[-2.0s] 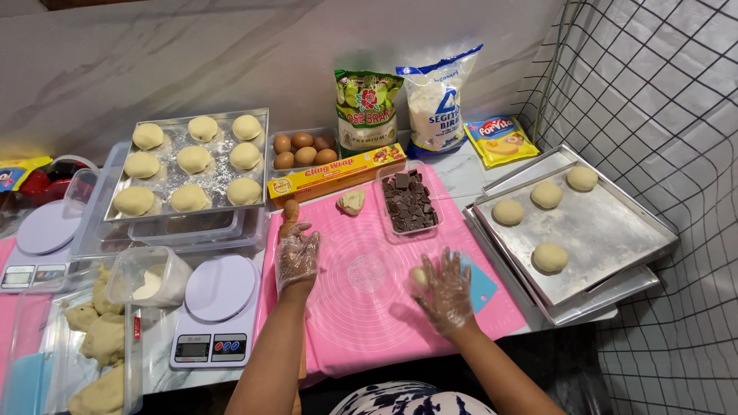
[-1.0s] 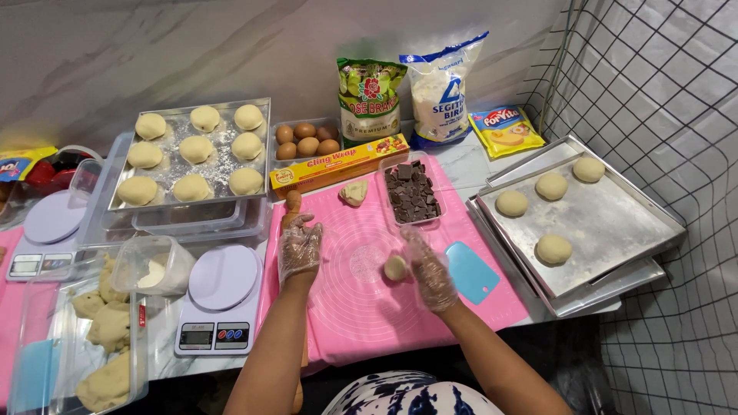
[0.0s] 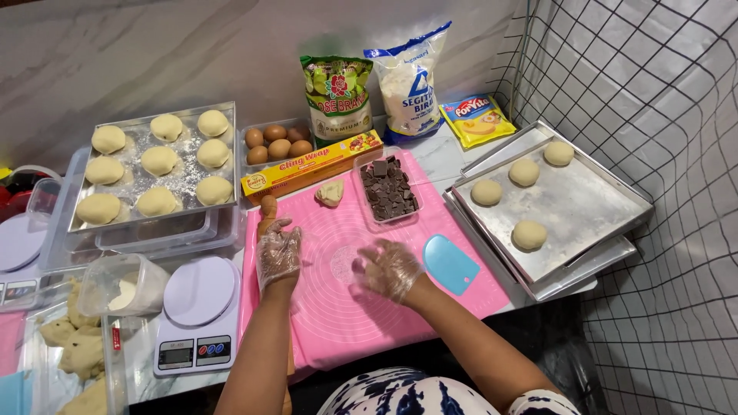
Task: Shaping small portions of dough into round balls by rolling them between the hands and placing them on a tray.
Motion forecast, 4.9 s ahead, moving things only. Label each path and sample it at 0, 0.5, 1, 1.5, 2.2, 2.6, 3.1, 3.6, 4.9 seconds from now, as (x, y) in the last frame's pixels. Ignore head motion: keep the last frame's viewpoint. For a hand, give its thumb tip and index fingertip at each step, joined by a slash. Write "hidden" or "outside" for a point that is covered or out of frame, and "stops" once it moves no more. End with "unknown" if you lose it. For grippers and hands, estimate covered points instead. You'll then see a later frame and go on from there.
round dough ball: (362, 266) (472, 237) (567, 209) stops
left hand: (303, 220)/(291, 209) (297, 225)/(289, 215) (299, 226)/(290, 217) (303, 226)/(294, 215) (301, 226)/(293, 217) (304, 226)/(295, 216) (305, 227)/(294, 217) (301, 231)/(290, 217) (344, 196)/(335, 180)
right hand: (360, 272)/(361, 248) (464, 240)/(470, 219) (552, 209)/(564, 196) (541, 167)/(556, 168) (545, 187)/(569, 170) (554, 162)/(576, 148) (533, 183)/(548, 164) (695, 184)/(674, 178) (431, 277)/(439, 251)

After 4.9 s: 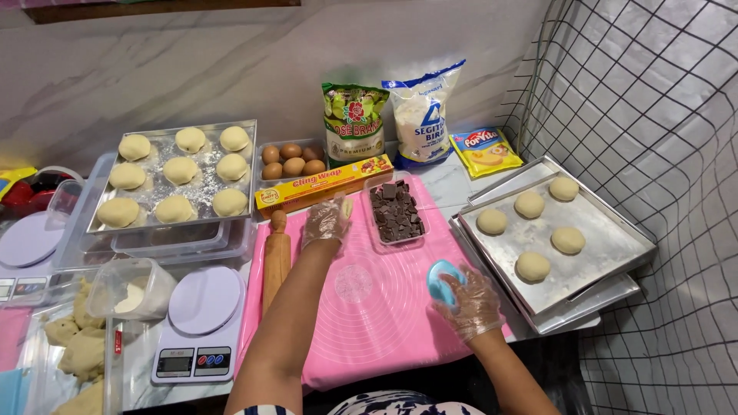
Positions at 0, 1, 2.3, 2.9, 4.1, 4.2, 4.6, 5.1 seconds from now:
irregular lump of dough: (345, 209) (302, 239) (360, 327) stops
blue plastic dough scraper: (445, 282) (445, 280) (446, 291) (446, 291) (375, 311) (374, 309) (353, 285) (369, 316)
left hand: (350, 216)/(342, 199) (306, 238)/(306, 225) (232, 333)/(229, 317) (217, 359)/(205, 348) (358, 340)/(353, 317) (360, 346)/(356, 317) (361, 335)/(357, 325) (358, 334)/(358, 319)
right hand: (430, 301)/(440, 276) (433, 290)/(443, 272) (442, 302)/(453, 267) (439, 301)/(452, 267) (390, 337)/(388, 310) (402, 358)/(398, 336) (353, 297)/(362, 303) (381, 339)/(388, 342)

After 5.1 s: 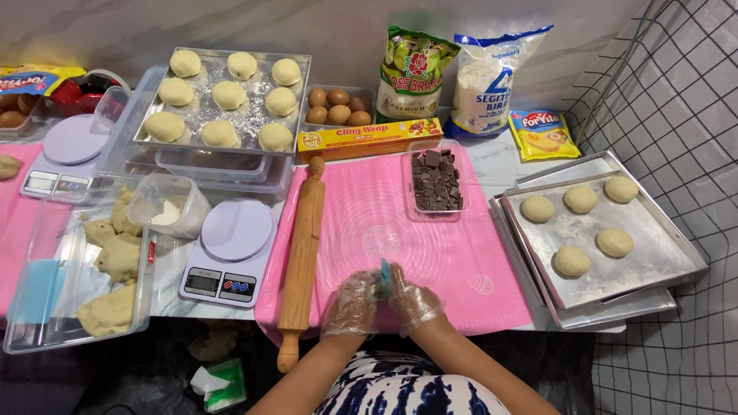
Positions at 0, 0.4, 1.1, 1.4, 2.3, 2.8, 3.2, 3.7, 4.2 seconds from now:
irregular lump of dough: (377, 285) (361, 276) (245, 220) (237, 220) stops
blue plastic dough scraper: (385, 278) (398, 267) (431, 259) (426, 262) (430, 264) (428, 262) (413, 268) (403, 267) (386, 247)
left hand: (375, 292)/(377, 278) (372, 279)/(360, 274) (254, 224)/(245, 213) (254, 216)/(231, 202) (118, 271)/(108, 263) (374, 301)/(360, 281) (407, 305)/(386, 285) (381, 301)/(395, 289) (378, 298)/(383, 267)
right hand: (394, 301)/(400, 306) (395, 266)/(407, 248) (426, 241)/(434, 232) (424, 252)/(430, 240) (432, 257)/(433, 243) (434, 280)/(427, 262) (426, 276)/(415, 258) (404, 265)/(413, 243) (383, 266)/(384, 256)

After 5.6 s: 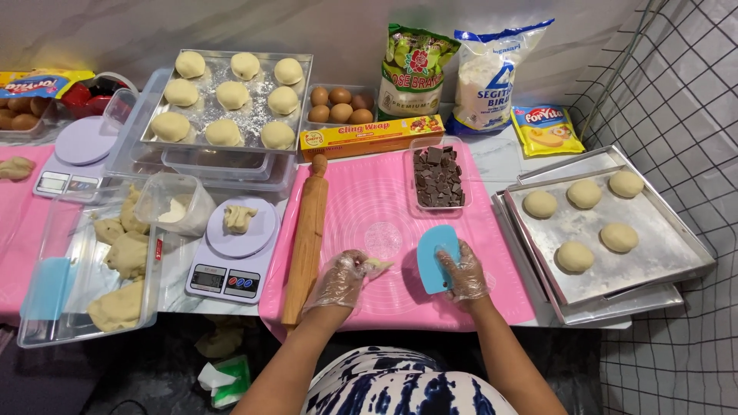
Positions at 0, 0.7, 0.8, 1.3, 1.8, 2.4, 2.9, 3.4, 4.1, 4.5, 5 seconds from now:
blue plastic dough scraper: (438, 258) (376, 282) (380, 275) (399, 260) (380, 272) (395, 267) (419, 263) (450, 255) stops
wedge-shaped dough scrap: (376, 267) (364, 294) (363, 289) (364, 280) (367, 289) (388, 257) stops
left hand: (374, 272)/(374, 270) (356, 295)/(366, 292) (357, 292)/(362, 284) (357, 287)/(357, 283) (346, 303)/(358, 298) (240, 217)/(225, 214) (191, 223)/(188, 214) (114, 252)/(125, 239) (191, 244)/(174, 232) (259, 250)/(234, 215) (252, 220)/(215, 213)
right hand: (434, 248)/(443, 244) (403, 308)/(381, 271) (390, 298)/(383, 262) (403, 258)/(412, 241) (408, 305)/(377, 269) (395, 267)/(403, 249) (418, 278)/(426, 245) (452, 268)/(454, 245) (453, 251)/(469, 241) (454, 253)/(469, 243) (449, 255)/(464, 245)

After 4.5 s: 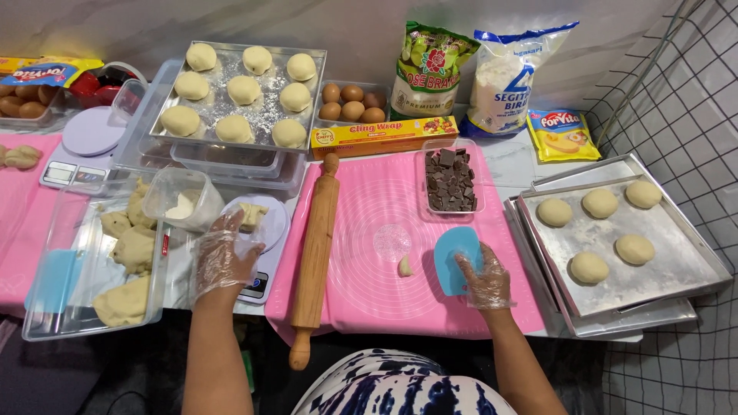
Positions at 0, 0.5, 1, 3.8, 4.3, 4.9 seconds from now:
irregular lump of dough: (249, 216) (248, 215) (245, 211) (380, 296) (333, 268) (272, 232)
blue plastic dough scraper: (457, 261) (456, 263) (458, 261) (412, 275) (371, 263) (426, 251)
left hand: (265, 248)/(241, 211) (259, 217)/(222, 209) (249, 211)/(240, 200) (356, 308)/(362, 292) (377, 305)/(377, 305) (288, 237)/(265, 232)
right hand: (463, 257)/(478, 247) (457, 259)/(473, 249) (457, 256)/(472, 247) (415, 287)/(419, 266) (364, 308)/(370, 297) (421, 249)/(440, 231)

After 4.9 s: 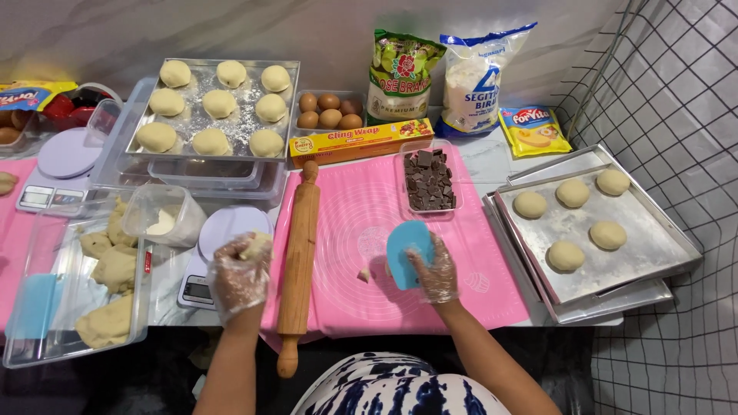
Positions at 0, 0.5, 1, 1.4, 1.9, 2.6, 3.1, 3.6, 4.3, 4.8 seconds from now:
irregular lump of dough: (256, 246) (231, 234) (231, 234) (231, 234) (231, 234) (231, 234) (231, 234) (231, 234) (233, 232) (296, 230)
blue plastic dough scraper: (409, 254) (435, 256) (461, 250) (461, 251) (449, 256) (460, 254) stops
wedge-shaped dough scrap: (391, 268) (391, 268) (391, 268) (391, 268) (391, 268) (385, 263) (366, 230) (342, 189) (332, 192) (332, 192)
left hand: (273, 249)/(249, 247) (223, 226)/(197, 213) (67, 300)/(82, 295) (141, 261)/(134, 256) (366, 292)/(364, 281) (327, 310)/(345, 295) (349, 297)/(359, 289) (350, 211)/(343, 188) (248, 243)/(221, 216) (283, 218)/(279, 218)
right hand: (406, 252)/(424, 233) (434, 253)/(453, 236) (463, 249)/(484, 238) (463, 249)/(482, 237) (446, 259)/(458, 236) (395, 272)/(395, 269) (364, 284)/(357, 282) (407, 273)/(402, 268) (441, 267)/(437, 260) (428, 267)/(429, 251)

